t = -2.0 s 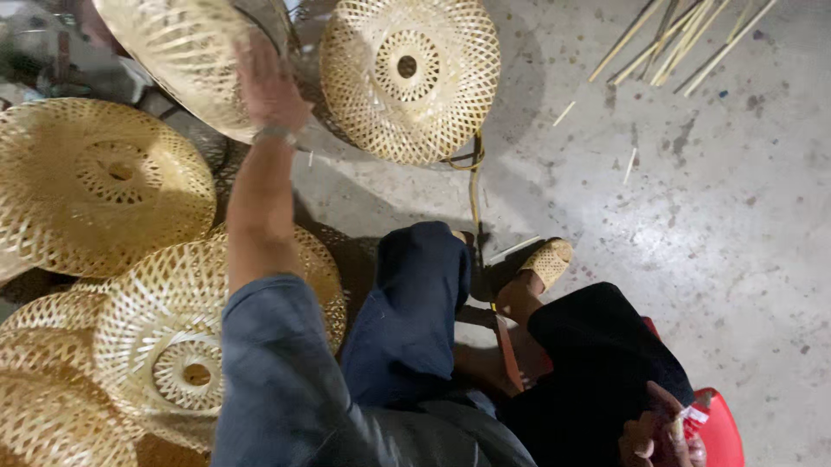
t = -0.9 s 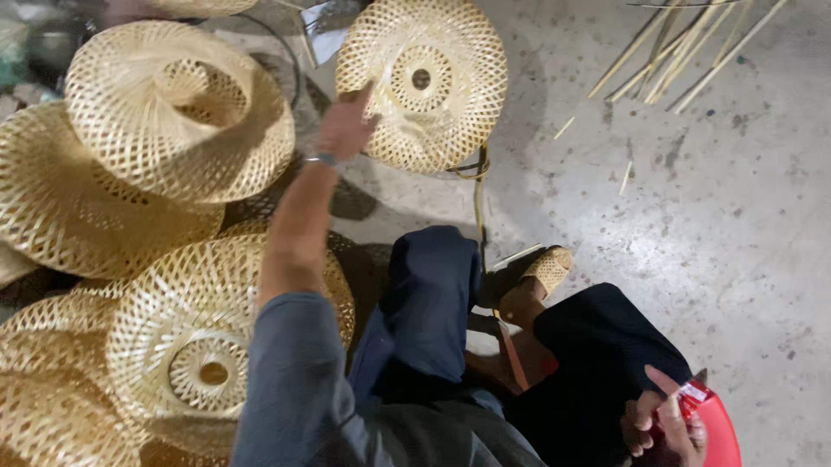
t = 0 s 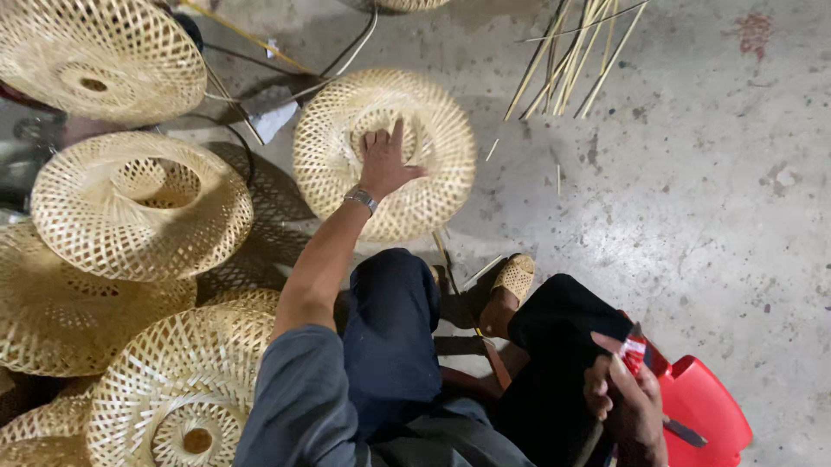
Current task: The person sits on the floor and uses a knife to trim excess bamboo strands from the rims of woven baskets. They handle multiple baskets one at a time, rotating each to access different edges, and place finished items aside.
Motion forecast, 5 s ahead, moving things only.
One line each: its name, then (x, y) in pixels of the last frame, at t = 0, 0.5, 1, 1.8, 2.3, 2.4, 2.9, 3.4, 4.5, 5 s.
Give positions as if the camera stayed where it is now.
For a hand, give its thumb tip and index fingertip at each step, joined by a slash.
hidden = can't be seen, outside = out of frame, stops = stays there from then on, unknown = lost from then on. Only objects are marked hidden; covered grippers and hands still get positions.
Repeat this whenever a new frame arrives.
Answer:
round woven bamboo basket: (384, 154) (471, 171) (489, 313) (509, 337) (586, 363) (609, 403) (573, 307) outside outside outside
knife with red-and-white wrapped blade: (621, 379) (586, 379) (635, 417) (658, 404) (594, 363) (588, 356) (595, 354) (607, 430) (604, 401) (613, 416)
left hand: (428, 176)/(397, 118) (421, 149)/(441, 113) (423, 273)/(445, 175) (562, 253)/(642, 195) (556, 283)/(591, 170) (567, 298)/(600, 193) (596, 234)/(557, 91) (606, 335)/(531, 242) (620, 340)/(575, 305) (643, 370)/(628, 353)
right hand: (620, 362)/(598, 339) (589, 351)/(578, 333) (620, 388)/(628, 358) (656, 375)/(660, 356) (604, 344)/(608, 295) (599, 343)/(606, 284) (660, 336)/(621, 300) (597, 411)/(672, 384) (592, 363)/(662, 367) (612, 373)/(678, 388)

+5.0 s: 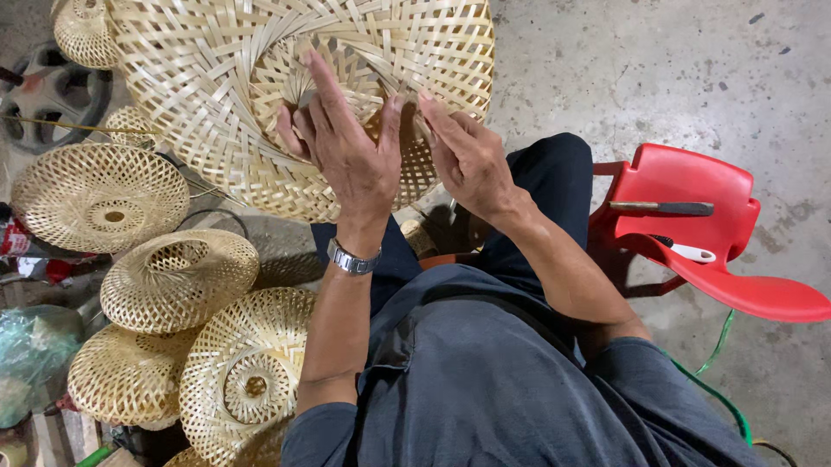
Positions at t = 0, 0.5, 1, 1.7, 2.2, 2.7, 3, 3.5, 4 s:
round woven bamboo basket: (301, 71) (284, 82) (275, 76) (273, 85) (272, 86) (265, 90) (270, 91) (273, 84) (262, 83)
knife with red-and-white wrapped blade: (448, 153) (557, 115) (495, 155) (453, 160) (451, 163) (498, 160) (456, 161) (486, 154) (455, 156)
left hand: (401, 98)/(311, 62) (366, 103)/(286, 47) (361, 93)/(271, 28) (369, 97)/(292, 42) (372, 97)/(291, 44) (364, 95)/(286, 41) (368, 96)/(289, 44) (345, 85)/(254, 37) (344, 84)/(246, 36)
right hand: (432, 132)/(426, 92) (562, 42)/outside (469, 145)/(488, 89) (436, 158)/(442, 89) (437, 161)/(417, 108) (470, 113)/(474, 67) (435, 153)/(435, 85) (463, 142)/(469, 89) (432, 151)/(425, 95)

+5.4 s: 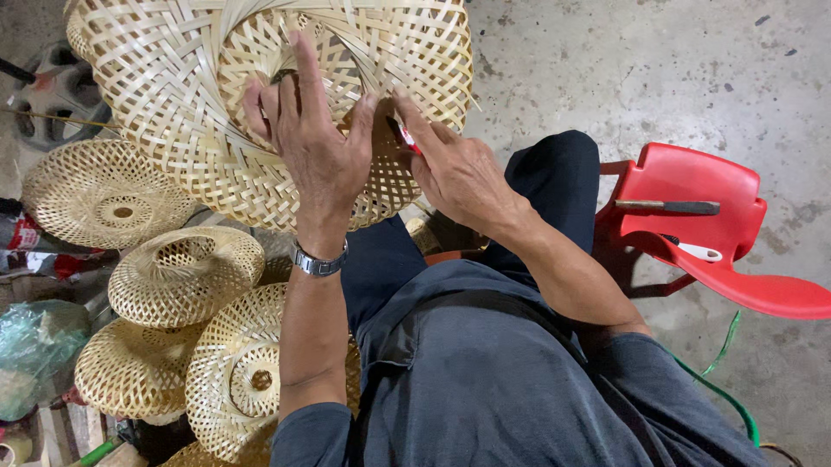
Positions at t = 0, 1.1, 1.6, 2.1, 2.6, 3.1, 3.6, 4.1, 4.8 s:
round woven bamboo basket: (275, 78) (303, 71) (311, 51) (303, 53) (303, 58) (295, 37) (284, 62) (282, 63) (273, 58)
knife with red-and-white wrapped blade: (426, 156) (495, 159) (486, 146) (495, 143) (470, 158) (496, 133) (470, 130) (470, 131) (463, 137)
left hand: (377, 93)/(295, 42) (329, 70)/(241, 50) (334, 88)/(232, 46) (338, 93)/(231, 64) (330, 83)/(235, 65) (350, 97)/(221, 56) (334, 88)/(213, 58) (336, 90)/(214, 62) (353, 92)/(229, 71)
right hand: (417, 157)/(406, 89) (464, 132)/(468, 104) (444, 119)/(455, 95) (463, 108)/(462, 95) (424, 145)/(433, 104) (468, 104)/(464, 64) (459, 116)/(466, 56) (443, 123)/(459, 52) (432, 117)/(430, 69)

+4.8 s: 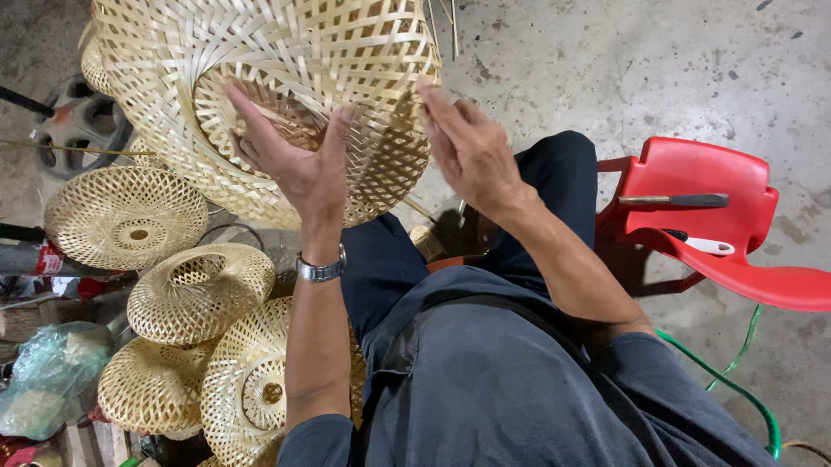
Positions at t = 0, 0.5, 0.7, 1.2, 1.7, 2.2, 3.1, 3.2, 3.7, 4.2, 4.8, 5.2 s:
round woven bamboo basket: (267, 80) (267, 78) (263, 78) (282, 93) (310, 110) (332, 75) (304, 51) (314, 62) (310, 91) (302, 87) (276, 79) (271, 82)
knife with red-and-white wrapped blade: (454, 145) (474, 160) (493, 157) (486, 145) (503, 137) (488, 156) (490, 142) (482, 154) (487, 150) (499, 146) (523, 141) (491, 153)
left hand: (345, 108)/(227, 94) (336, 105)/(216, 88) (331, 102)/(207, 82) (349, 113)/(224, 67) (347, 129)/(247, 45) (330, 81)/(245, 45) (318, 94)/(217, 63) (303, 77)/(218, 59) (294, 79)/(239, 69) (297, 80)/(228, 69) (313, 86)/(206, 60) (308, 87)/(201, 63)
right hand: (424, 127)/(418, 81) (455, 140)/(446, 107) (473, 136)/(476, 82) (440, 152)/(418, 98) (451, 144)/(422, 123) (453, 138)/(452, 119) (453, 122)/(459, 78) (443, 135)/(442, 96) (464, 132)/(467, 90) (442, 145)/(454, 74) (441, 144)/(453, 60) (434, 146)/(427, 90)

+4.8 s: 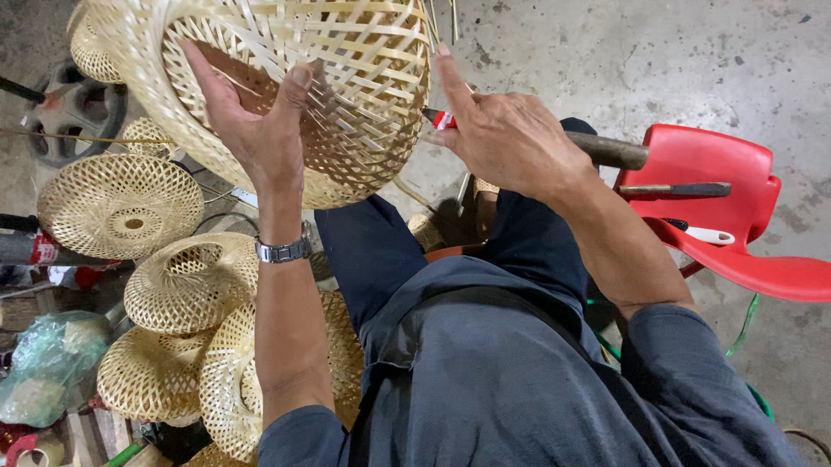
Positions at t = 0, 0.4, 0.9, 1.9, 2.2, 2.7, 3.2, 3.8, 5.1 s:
round woven bamboo basket: (266, 67) (261, 70) (241, 69) (295, 48) (289, 64) (295, 68) (293, 67) (250, 62) (259, 66)
knife with red-and-white wrapped blade: (526, 136) (492, 147) (471, 164) (476, 140) (476, 150) (470, 137) (472, 138) (501, 141) (478, 156)
left hand: (305, 75)/(191, 46) (300, 77)/(186, 50) (308, 72)/(196, 76) (298, 66)/(185, 14) (290, 43)/(200, 10) (299, 48)/(206, 16) (304, 52)/(207, 17) (332, 57)/(199, 23) (344, 52)/(212, 17)
right hand: (440, 137)/(454, 48) (433, 140)/(426, 80) (406, 153)/(386, 122) (420, 135)/(435, 68) (451, 125)/(453, 78) (438, 136)/(455, 64) (441, 129)/(459, 57) (440, 130)/(425, 92) (424, 148)/(424, 79)

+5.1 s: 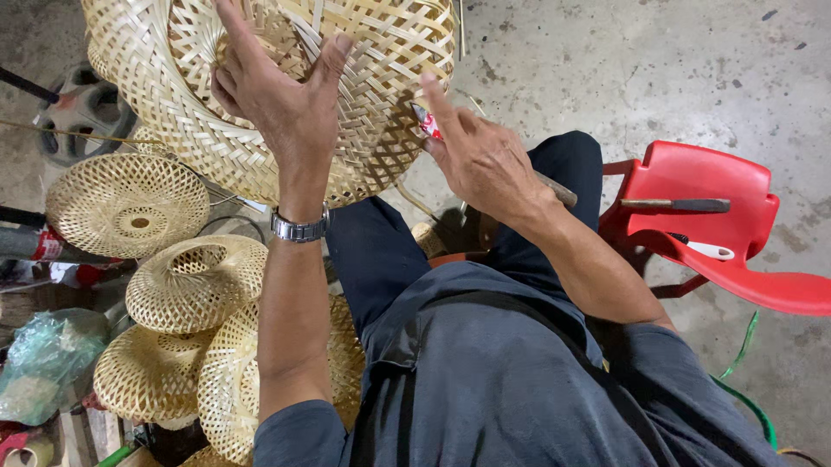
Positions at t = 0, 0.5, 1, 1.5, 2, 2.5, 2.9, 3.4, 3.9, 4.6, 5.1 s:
round woven bamboo basket: (269, 62) (285, 62) (286, 60) (282, 60) (285, 58) (287, 64) (261, 56) (289, 70) (293, 82) (289, 52) (266, 53)
knife with red-and-white wrapped blade: (483, 153) (458, 175) (454, 166) (450, 156) (448, 154) (496, 143) (595, 100) (510, 118) (503, 118) (522, 122) (481, 121)
left hand: (352, 50)/(223, 13) (356, 49)/(233, 20) (356, 49)/(236, 26) (348, 41)/(224, 21) (350, 38)/(227, 23) (356, 40)/(229, 14) (309, 42)/(193, 19) (309, 53)/(206, 27) (307, 58)/(212, 27) (313, 85)/(205, 27) (320, 89)/(190, 42)
right hand: (429, 145)/(431, 77) (416, 152)/(399, 114) (414, 145)/(402, 113) (415, 143)/(428, 71) (411, 134)/(404, 93) (437, 99)/(435, 60) (607, 24)/outside (455, 118)/(459, 49) (443, 118)/(419, 92) (478, 89)/(483, 79) (458, 103)/(468, 31)

